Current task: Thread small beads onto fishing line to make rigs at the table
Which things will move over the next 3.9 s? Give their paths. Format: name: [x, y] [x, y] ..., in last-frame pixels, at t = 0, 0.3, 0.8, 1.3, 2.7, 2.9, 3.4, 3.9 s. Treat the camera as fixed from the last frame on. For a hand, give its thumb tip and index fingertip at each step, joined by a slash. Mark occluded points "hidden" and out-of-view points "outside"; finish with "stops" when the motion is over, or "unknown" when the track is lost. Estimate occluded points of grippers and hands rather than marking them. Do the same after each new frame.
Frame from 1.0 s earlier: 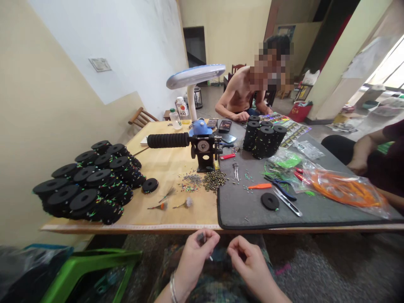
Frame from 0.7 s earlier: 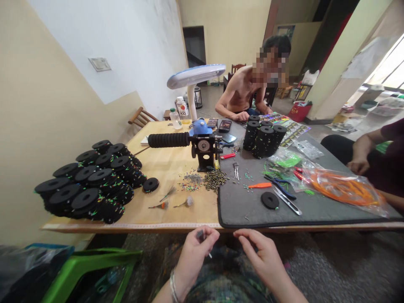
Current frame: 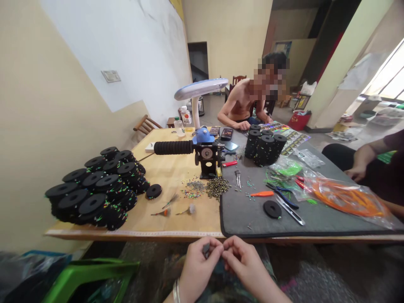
gray bead threader with white stem: [206, 250] [211, 225] [208, 223] [205, 221] stops
left hand: [223, 246]/[224, 254] [215, 224]/[216, 217] [220, 219]/[222, 208] [248, 267]/[249, 267] [245, 264]/[249, 272] [244, 263]/[248, 271] [243, 263]/[248, 268] [237, 261]/[242, 255]
right hand: [221, 251]/[222, 255] [239, 238]/[242, 248] [259, 233]/[261, 241] [255, 236]/[255, 241] [263, 239]/[265, 241] [263, 239]/[265, 242] [262, 239]/[262, 243] [258, 239]/[259, 247]

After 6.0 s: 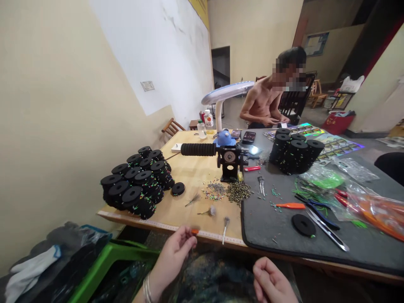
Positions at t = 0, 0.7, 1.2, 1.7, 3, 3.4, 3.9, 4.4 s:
orange bead threader: [194, 231] [233, 273] [236, 274] [232, 274] [226, 267] [228, 269] [234, 274] [232, 277]
left hand: [198, 236]/[197, 237] [241, 284]/[239, 284] [246, 282]/[243, 287] [245, 279]/[240, 283] [237, 268]/[235, 272] [238, 271]/[237, 276] [242, 278]/[242, 286] [244, 287]/[241, 289]
right hand: [253, 263]/[253, 273] [247, 263]/[250, 274] [243, 270]/[244, 280] [243, 269]/[245, 280] [238, 272]/[243, 286] [239, 271]/[243, 285] [243, 269]/[244, 279] [250, 266]/[250, 277]

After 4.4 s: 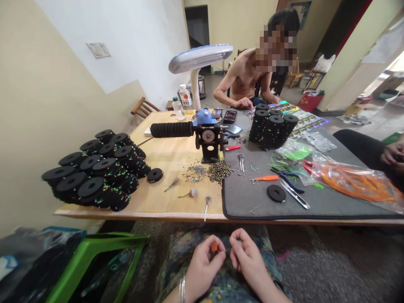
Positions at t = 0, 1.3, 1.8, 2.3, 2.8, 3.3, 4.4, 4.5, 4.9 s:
orange bead threader: [215, 247] [206, 239] [198, 232] [202, 237] [206, 236] [205, 240] [164, 198] stops
left hand: [225, 252]/[223, 255] [222, 244]/[221, 242] [209, 232]/[212, 232] [219, 244]/[218, 239] [223, 243]/[218, 251] [221, 249]/[216, 255] [165, 201]/[167, 198] [165, 200]/[166, 196] [192, 213]/[193, 210]
right hand: [230, 235]/[231, 243] [223, 244]/[226, 251] [231, 249]/[234, 256] [229, 241]/[234, 250] [237, 234]/[233, 230] [222, 250]/[214, 247] [250, 223]/[251, 231] stops

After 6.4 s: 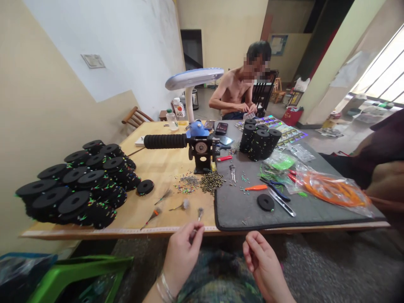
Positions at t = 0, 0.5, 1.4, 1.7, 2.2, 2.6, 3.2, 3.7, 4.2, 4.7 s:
gray bead threader with white stem: [200, 215] [200, 214] [210, 260] [215, 265] [216, 263] [216, 263] [214, 264] [212, 260] [208, 253] [210, 252]
left hand: [204, 229]/[206, 230] [203, 214]/[200, 217] [219, 254]/[213, 256] [222, 257]/[217, 261] [224, 259]/[216, 264] [224, 257]/[217, 262] [223, 259]/[218, 259] [220, 254]/[217, 259] [220, 253]/[216, 256] [219, 253]/[218, 256]
right hand: [248, 235]/[248, 243] [247, 236]/[248, 243] [222, 248]/[224, 256] [220, 250]/[223, 261] [217, 253]/[222, 261] [219, 251]/[222, 259] [218, 252]/[224, 261] [220, 255]/[225, 266] stops

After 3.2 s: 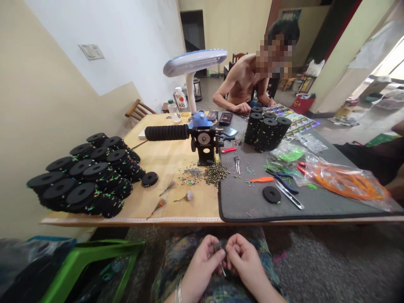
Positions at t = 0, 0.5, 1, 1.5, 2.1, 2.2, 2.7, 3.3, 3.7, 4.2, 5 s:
gray bead threader with white stem: [218, 253] [216, 250] [212, 243] [214, 242] [218, 247] [217, 246] [215, 250] [211, 245] [204, 237] [211, 250] [210, 243]
left hand: [227, 249]/[222, 249] [225, 244]/[222, 249] [224, 243]/[220, 246] [223, 243]/[222, 246] [225, 247]/[225, 252] [226, 247]/[225, 252] [227, 253]/[224, 254] [224, 245]/[224, 248] [213, 232]/[215, 236] [226, 245]/[225, 249] [224, 242]/[222, 251]
right hand: [223, 243]/[228, 251] [224, 245]/[229, 255] [221, 248]/[228, 258] [222, 246]/[227, 255] [226, 240]/[228, 248] [228, 239]/[230, 248] [230, 239]/[233, 251] [225, 246]/[228, 253] [232, 260]/[233, 262] [230, 247]/[232, 256] [223, 243]/[221, 241]

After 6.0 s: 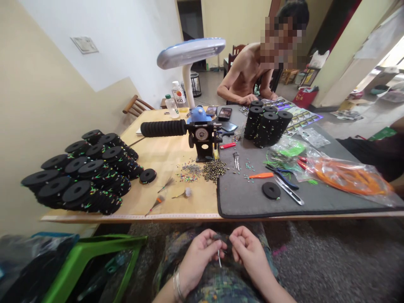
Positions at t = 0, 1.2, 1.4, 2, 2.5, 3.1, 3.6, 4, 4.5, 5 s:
gray bead threader with white stem: [217, 248] [218, 245] [215, 242] [215, 237] [218, 239] [220, 242] [217, 245] [217, 244] [212, 241] [208, 235]
left hand: [225, 240]/[218, 242] [227, 240]/[222, 245] [225, 239]/[220, 242] [221, 238]/[217, 243] [221, 241]/[220, 247] [225, 243]/[225, 250] [230, 253]/[226, 246] [224, 248]/[226, 251] [222, 239]/[225, 242] [217, 231]/[219, 234]
right hand: [230, 233]/[232, 240] [225, 236]/[228, 244] [226, 236]/[230, 246] [222, 239]/[228, 249] [223, 235]/[228, 246] [225, 235]/[228, 242] [232, 232]/[231, 240] [229, 235]/[230, 242] [224, 244]/[228, 250] [229, 254]/[231, 255]

